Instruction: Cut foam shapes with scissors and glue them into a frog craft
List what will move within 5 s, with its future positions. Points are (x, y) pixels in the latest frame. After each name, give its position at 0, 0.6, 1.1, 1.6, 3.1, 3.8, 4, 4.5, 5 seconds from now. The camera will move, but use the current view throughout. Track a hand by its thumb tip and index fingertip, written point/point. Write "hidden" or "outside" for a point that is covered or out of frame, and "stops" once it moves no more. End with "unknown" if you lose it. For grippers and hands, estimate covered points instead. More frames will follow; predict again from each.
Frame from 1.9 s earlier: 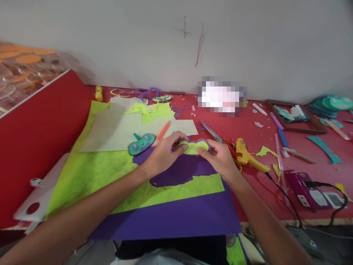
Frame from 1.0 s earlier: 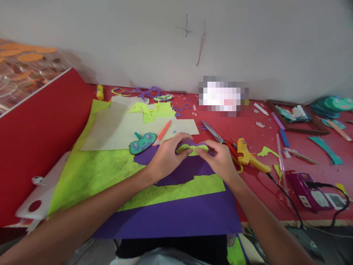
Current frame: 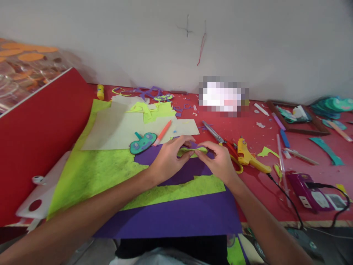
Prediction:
lime green foam cutout with purple backing: (193, 152) (192, 151) (198, 141) (199, 141) (191, 151) stops
left hand: (190, 152)/(195, 143) (189, 151)/(194, 143) (188, 143)/(186, 132) (176, 130)/(175, 138) (181, 149)/(187, 154) (180, 150)/(189, 156) (179, 150)/(186, 156) stops
right hand: (196, 151)/(196, 151) (194, 151)/(195, 152) (206, 140)/(207, 144) (206, 141)/(207, 143) (202, 145)/(196, 146) (198, 152)/(192, 155) (198, 152)/(188, 152) (202, 150)/(189, 151) (199, 148)/(188, 154)

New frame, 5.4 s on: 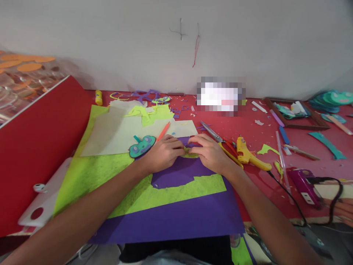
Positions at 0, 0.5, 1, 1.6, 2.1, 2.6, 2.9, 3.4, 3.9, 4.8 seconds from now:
orange pen: (164, 132) (164, 132) (164, 132) (164, 132) (164, 132) (164, 132) (163, 131) (157, 118) (152, 121) hidden
left hand: (179, 151)/(184, 156) (177, 142)/(183, 141) (182, 147)/(180, 147) (182, 147)/(180, 147) (182, 144)/(178, 147) (160, 125)/(168, 117) (165, 134)/(158, 134) (157, 123)/(153, 128) (151, 126)/(151, 123) (174, 102)/(176, 101)
right hand: (199, 149)/(189, 156) (202, 145)/(197, 155) (197, 140)/(193, 142) (198, 141)/(193, 144) (199, 140)/(193, 140) (201, 139)/(195, 140) (201, 139)/(195, 140) (201, 139)/(195, 140) (201, 139)/(195, 140) (262, 148)/(260, 142)

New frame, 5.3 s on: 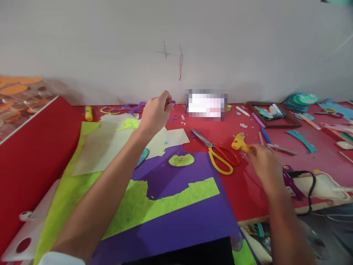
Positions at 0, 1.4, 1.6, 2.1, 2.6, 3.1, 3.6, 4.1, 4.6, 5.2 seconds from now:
small purple foam scrap: (173, 103) (186, 99) (178, 103) (188, 109) (190, 112) (189, 110) (185, 109) (182, 109) (181, 106) (178, 104)
scissors with yellow and red handles: (210, 146) (209, 128) (191, 127) (195, 134) (196, 134) (195, 133) (194, 133) stops
left hand: (169, 106)/(172, 104) (184, 102)/(181, 115) (176, 105)/(174, 116) (186, 113)/(182, 122) (189, 115)/(184, 124) (185, 112)/(182, 123) (179, 111)/(183, 117) (183, 113)/(181, 118) (178, 110)/(175, 116) (175, 106)/(177, 111)
right hand: (248, 149)/(247, 149) (197, 139)/(207, 151) (192, 136)/(189, 150) (193, 144)/(188, 150) (192, 143)/(190, 151) (192, 143)/(192, 150) (191, 142)/(196, 152) (192, 142)/(198, 152) (192, 142)/(199, 153) (189, 145)/(198, 155)

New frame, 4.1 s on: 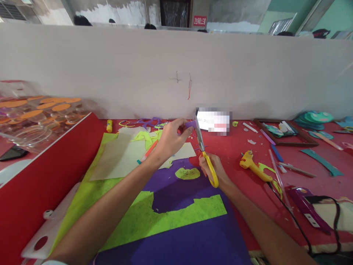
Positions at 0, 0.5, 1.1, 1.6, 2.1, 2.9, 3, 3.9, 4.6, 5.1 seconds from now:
small purple foam scrap: (190, 125) (190, 122) (187, 120) (183, 117) (195, 127) (193, 125) (193, 124) (190, 122) (186, 119) (194, 128)
left hand: (191, 128)/(190, 132) (187, 126)/(184, 131) (184, 122)/(186, 126) (182, 121)/(182, 121) (193, 128)/(193, 132) (191, 126)/(190, 131) (192, 127)/(191, 132) (187, 125)/(186, 130) (185, 122)/(184, 126) (192, 129)/(190, 134)
right hand: (198, 156)/(204, 165) (199, 156)/(206, 167) (196, 158)/(205, 169) (198, 157)/(199, 165) (201, 155)/(199, 162) (197, 157)/(201, 166) (198, 157)/(200, 165) (198, 157)/(203, 168) (197, 158)/(200, 165) (199, 156)/(197, 163)

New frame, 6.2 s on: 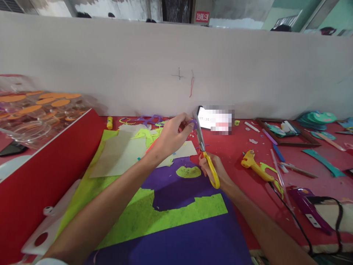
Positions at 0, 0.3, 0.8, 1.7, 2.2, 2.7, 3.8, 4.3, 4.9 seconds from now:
small purple foam scrap: (194, 123) (194, 122) (193, 121) (188, 118) (186, 116) (193, 121) (195, 122) (194, 122) (192, 121)
left hand: (192, 124)/(191, 129) (192, 126)/(189, 131) (191, 124)/(190, 129) (183, 120)/(184, 124) (181, 116)/(182, 120) (192, 124)/(190, 126) (192, 127)/(191, 131) (190, 124)/(190, 130) (188, 123)/(189, 128)

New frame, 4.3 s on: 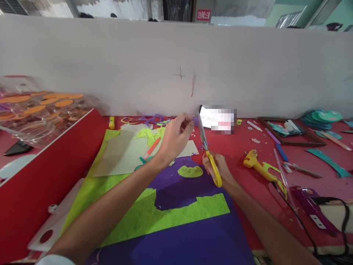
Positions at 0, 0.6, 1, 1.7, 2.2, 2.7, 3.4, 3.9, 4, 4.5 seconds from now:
left hand: (192, 123)/(192, 129) (189, 122)/(191, 127) (188, 120)/(189, 125) (191, 121)/(192, 121) (191, 122)/(191, 123) (196, 124)/(195, 129) (197, 127)/(195, 132) (194, 124)/(195, 129) stops
right hand: (202, 156)/(206, 165) (201, 156)/(206, 166) (199, 156)/(207, 167) (203, 156)/(203, 163) (201, 155)/(199, 161) (203, 156)/(200, 163) (203, 155)/(202, 163) (202, 156)/(204, 165) stops

